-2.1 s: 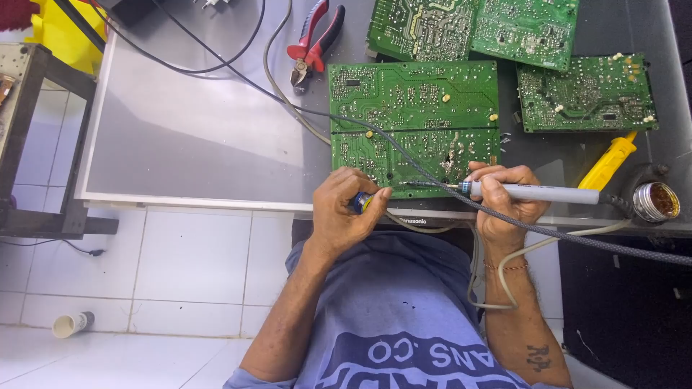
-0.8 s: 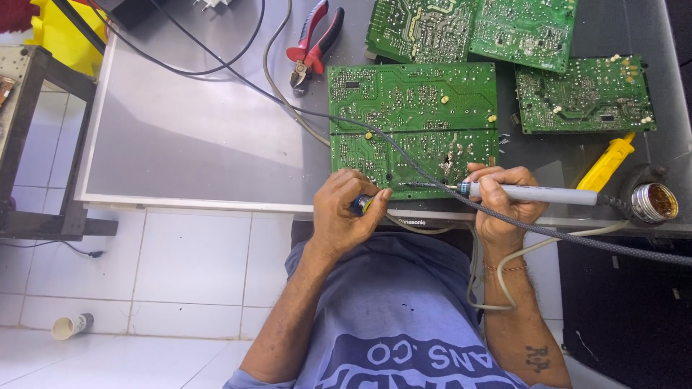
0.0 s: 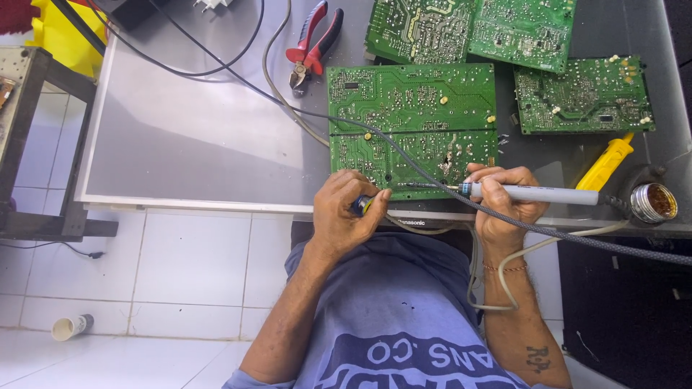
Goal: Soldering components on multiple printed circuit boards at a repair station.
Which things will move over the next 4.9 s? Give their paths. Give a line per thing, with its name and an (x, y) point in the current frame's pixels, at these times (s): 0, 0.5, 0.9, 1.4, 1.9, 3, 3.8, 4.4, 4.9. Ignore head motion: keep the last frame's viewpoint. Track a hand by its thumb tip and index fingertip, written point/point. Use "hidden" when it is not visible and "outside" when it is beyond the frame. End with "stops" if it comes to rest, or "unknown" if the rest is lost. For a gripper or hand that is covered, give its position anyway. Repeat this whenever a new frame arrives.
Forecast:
gray soldering iron: (515, 193) (513, 193) (513, 192) (524, 193) (517, 195) (517, 194) (516, 194) (524, 193) (532, 188)
right hand: (484, 181)/(489, 185) (482, 180)/(489, 184) (481, 180)/(487, 186) (493, 180)/(496, 186) (487, 182)/(492, 188) (487, 178)/(491, 187) (485, 179)/(491, 187) (495, 178)/(497, 186) (504, 173)/(505, 180)

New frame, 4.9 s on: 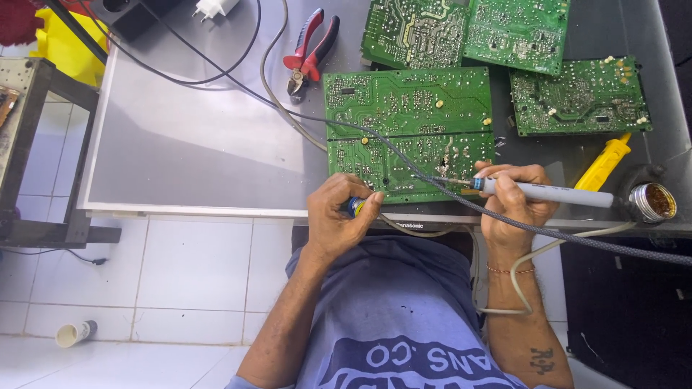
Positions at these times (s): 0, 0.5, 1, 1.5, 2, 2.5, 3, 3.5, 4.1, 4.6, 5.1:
gray soldering iron: (528, 190) (515, 174) (515, 179) (518, 177) (522, 174) (530, 176) (523, 176) (522, 154) (529, 159) (580, 116) (563, 94)
blue and yellow solder wire spool: (355, 206) (356, 206) (355, 204) (360, 162) (349, 160) (353, 151) (364, 144) (364, 125) (367, 117) (383, 147) (377, 41)
left hand: (380, 194)/(372, 201) (378, 192)/(372, 199) (379, 193)/(371, 198) (376, 143)/(368, 151) (359, 136)/(354, 150) (364, 128)/(360, 140) (382, 126)/(373, 132) (380, 107)/(376, 112) (382, 99)/(375, 104) (414, 140)/(398, 149) (405, 18)/(395, 32)
right hand: (500, 175)/(501, 182) (477, 159)/(483, 164) (482, 163)/(486, 169) (486, 162)/(490, 168) (491, 161)/(498, 165) (501, 161)/(506, 166) (494, 161)/(497, 167) (491, 135)/(494, 141) (499, 139)/(503, 145) (561, 98)/(559, 114) (542, 76)/(545, 84)

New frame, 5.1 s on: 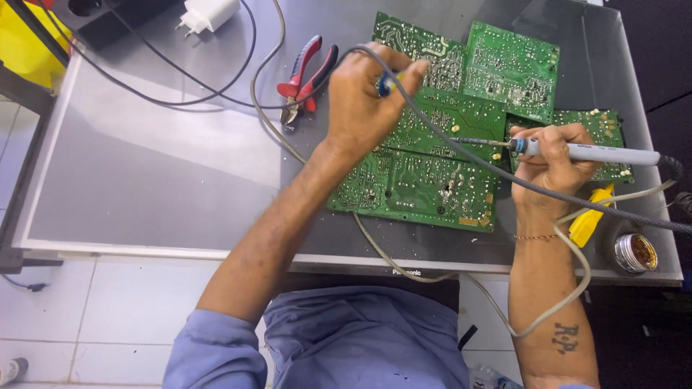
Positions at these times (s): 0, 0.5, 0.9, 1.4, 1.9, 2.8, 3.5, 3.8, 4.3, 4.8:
gray soldering iron: (567, 150) (569, 128) (560, 115) (558, 119) (550, 119) (548, 120) stops
blue and yellow solder wire spool: (387, 84) (381, 105) (390, 120) (404, 136) stops
left hand: (421, 65)/(405, 76) (406, 84)/(387, 103) (413, 103)/(399, 118) (427, 121)/(414, 133) stops
right hand: (547, 131)/(548, 138) (546, 110)/(551, 127) (526, 100)/(528, 110) (519, 104)/(522, 115) (512, 103)/(515, 116) (511, 106)/(511, 118) (511, 105)/(512, 117) (511, 107)/(512, 120) (505, 104)/(510, 117) (504, 104)/(509, 113)

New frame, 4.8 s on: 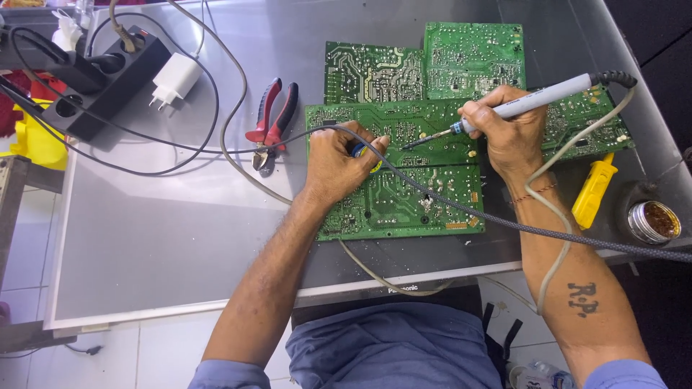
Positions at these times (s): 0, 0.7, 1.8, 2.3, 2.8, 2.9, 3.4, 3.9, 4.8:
gray soldering iron: (506, 110) (506, 110) (503, 112) (505, 112) (504, 110) (504, 111) (512, 108) (556, 129) (548, 127)
blue and yellow solder wire spool: (367, 157) (368, 158) (367, 158) (366, 158) (366, 157) (364, 157) (362, 155) (374, 156) (399, 152)
left hand: (384, 141)/(374, 150) (387, 144)/(376, 152) (386, 144)/(375, 153) (385, 144)/(375, 152) (383, 145)/(374, 152) (383, 145)/(373, 152) (378, 138)/(368, 146) (394, 142)/(382, 150) (417, 142)/(408, 147)
right hand: (461, 102)/(469, 110) (462, 103)/(470, 110) (459, 104)/(467, 113) (460, 104)/(467, 110) (465, 102)/(472, 110) (465, 103)/(472, 111) (474, 100)/(482, 109) (513, 112)/(519, 121) (506, 114)/(511, 120)

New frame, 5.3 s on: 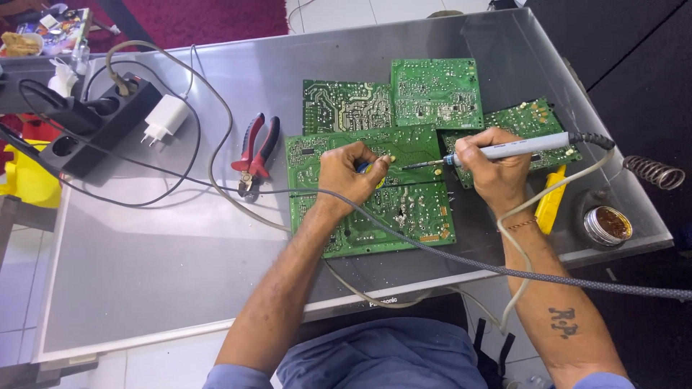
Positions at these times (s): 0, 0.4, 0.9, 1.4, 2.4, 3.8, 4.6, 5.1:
gray soldering iron: (493, 152) (484, 155) (484, 155) (483, 156) (485, 156) (524, 146) (498, 146) (493, 134)
blue and yellow solder wire spool: (371, 172) (372, 172) (371, 170) (371, 170) (370, 171) (363, 168) (371, 174) (386, 176)
left hand: (387, 162)/(378, 168) (388, 163)/(379, 168) (388, 163)/(380, 169) (388, 164)/(379, 170) (389, 163)/(379, 169) (380, 148)/(370, 158) (387, 159)/(379, 165) (403, 167)/(395, 171)
right hand: (453, 141)/(459, 151) (442, 146)/(454, 156) (443, 145)/(455, 155) (443, 145)/(455, 156) (444, 145)/(455, 157) (486, 131)/(493, 144) (458, 136)/(467, 148) (456, 129)/(462, 141)

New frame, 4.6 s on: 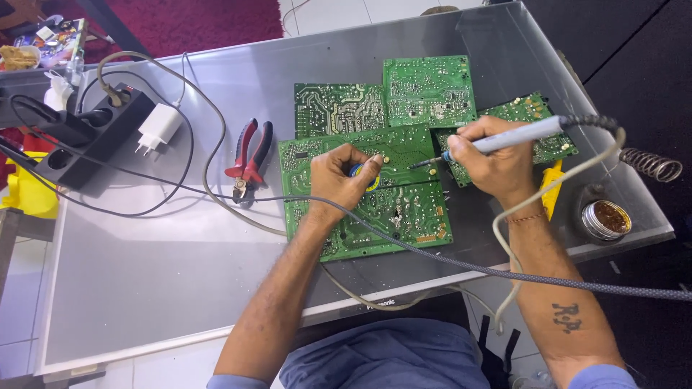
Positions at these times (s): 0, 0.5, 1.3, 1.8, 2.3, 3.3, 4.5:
gray soldering iron: (490, 144) (484, 132) (481, 132) (482, 133) (481, 134) (502, 136) (491, 140)
blue and yellow solder wire spool: (364, 176) (379, 178) (379, 174) (379, 173) (381, 174) (366, 172) (375, 177)
left hand: (380, 161)/(372, 167) (396, 167)/(388, 172) (397, 165)/(388, 171) (397, 163)/(388, 171) (398, 163)/(388, 170) (384, 160)/(375, 168) (394, 167)/(386, 172)

